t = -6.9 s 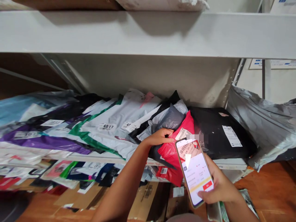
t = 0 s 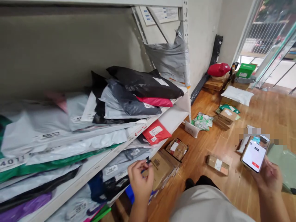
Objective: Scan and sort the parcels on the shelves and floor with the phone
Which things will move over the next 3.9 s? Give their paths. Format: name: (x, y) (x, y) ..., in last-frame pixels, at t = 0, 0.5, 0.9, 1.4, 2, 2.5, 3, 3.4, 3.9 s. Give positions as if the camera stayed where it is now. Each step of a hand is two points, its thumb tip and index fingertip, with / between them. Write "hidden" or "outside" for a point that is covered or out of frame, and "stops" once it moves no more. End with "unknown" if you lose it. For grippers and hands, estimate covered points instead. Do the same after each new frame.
smartphone: (255, 152) outside outside outside outside outside outside outside outside
left hand: (149, 164)/(146, 161) (201, 211)/(194, 207) outside outside outside outside outside outside outside
right hand: (264, 159)/(259, 147) outside outside outside outside outside outside outside outside

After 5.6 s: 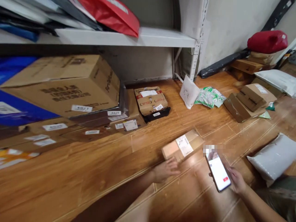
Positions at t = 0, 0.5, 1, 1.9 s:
smartphone: (218, 170) (183, 157) (181, 160) (181, 165)
small flat cardboard box with white label: (183, 147) (177, 147) stops
left hand: (176, 177)/(182, 171) (169, 198)/(176, 197) (171, 211)/(178, 209) (172, 212)/(179, 210)
right hand: (226, 168)/(214, 163) (187, 155)/(183, 149) (187, 156)/(181, 153) (185, 183)/(182, 155)

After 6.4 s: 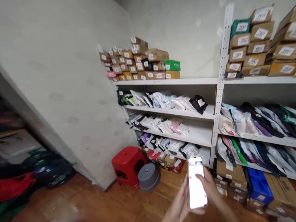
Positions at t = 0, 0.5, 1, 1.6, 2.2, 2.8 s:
smartphone: (197, 183) (175, 150) (170, 142) (171, 140) (172, 140) (169, 139)
left hand: (186, 178)/(197, 172) (169, 147)/(175, 144) unknown
right hand: (196, 174)/(196, 167) (175, 148)/(178, 143) (171, 143)/(172, 140) (169, 142)/(174, 138) (172, 143)/(174, 138) (167, 139)/(171, 136)

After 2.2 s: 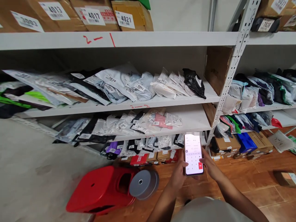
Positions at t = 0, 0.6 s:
left hand: (188, 162)/(189, 144) (180, 168)/(183, 144)
right hand: (198, 159)/(193, 147) (188, 157)/(188, 147)

